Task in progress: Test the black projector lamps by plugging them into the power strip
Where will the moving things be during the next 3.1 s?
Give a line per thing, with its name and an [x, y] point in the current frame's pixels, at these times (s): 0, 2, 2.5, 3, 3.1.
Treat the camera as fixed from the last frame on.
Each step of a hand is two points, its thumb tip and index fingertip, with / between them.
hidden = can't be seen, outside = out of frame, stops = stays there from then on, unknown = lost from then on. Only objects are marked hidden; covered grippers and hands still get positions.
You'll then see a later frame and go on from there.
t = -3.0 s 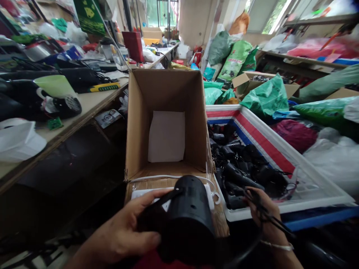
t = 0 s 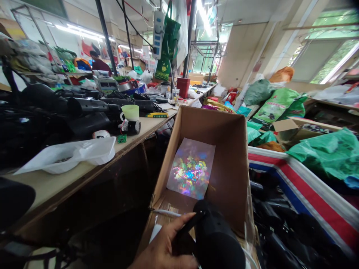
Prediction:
black projector lamp: [216, 239] [218, 261] outside outside outside
left hand: [201, 267]/[201, 218] outside/[215, 256] outside/[208, 254] outside/[219, 258] outside/[222, 256]

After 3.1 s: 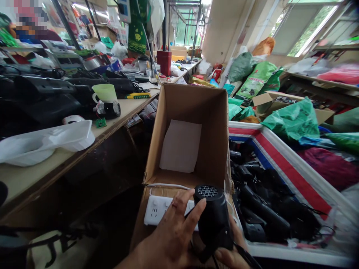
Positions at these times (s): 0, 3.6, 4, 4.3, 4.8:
black projector lamp: hidden [352, 220] [247, 205] [227, 208] [202, 198]
left hand: [203, 257]/[204, 202] [211, 207]/[209, 197] [235, 238]/[236, 206] [215, 223]/[223, 197] [202, 217]/[196, 199]
right hand: [219, 250]/[216, 207] outside [272, 193]/[242, 187] [241, 191]/[230, 190] [254, 225]/[242, 196]

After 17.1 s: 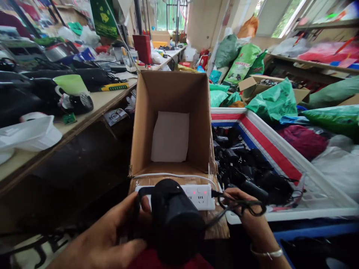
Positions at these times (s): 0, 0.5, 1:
black projector lamp: [174, 217] [169, 194] [170, 186]
left hand: [145, 240]/[156, 209] [142, 209]/[142, 192] [147, 200]/[148, 184]
right hand: [224, 194]/[223, 196] [205, 199]/[206, 202] [204, 197]/[208, 200]

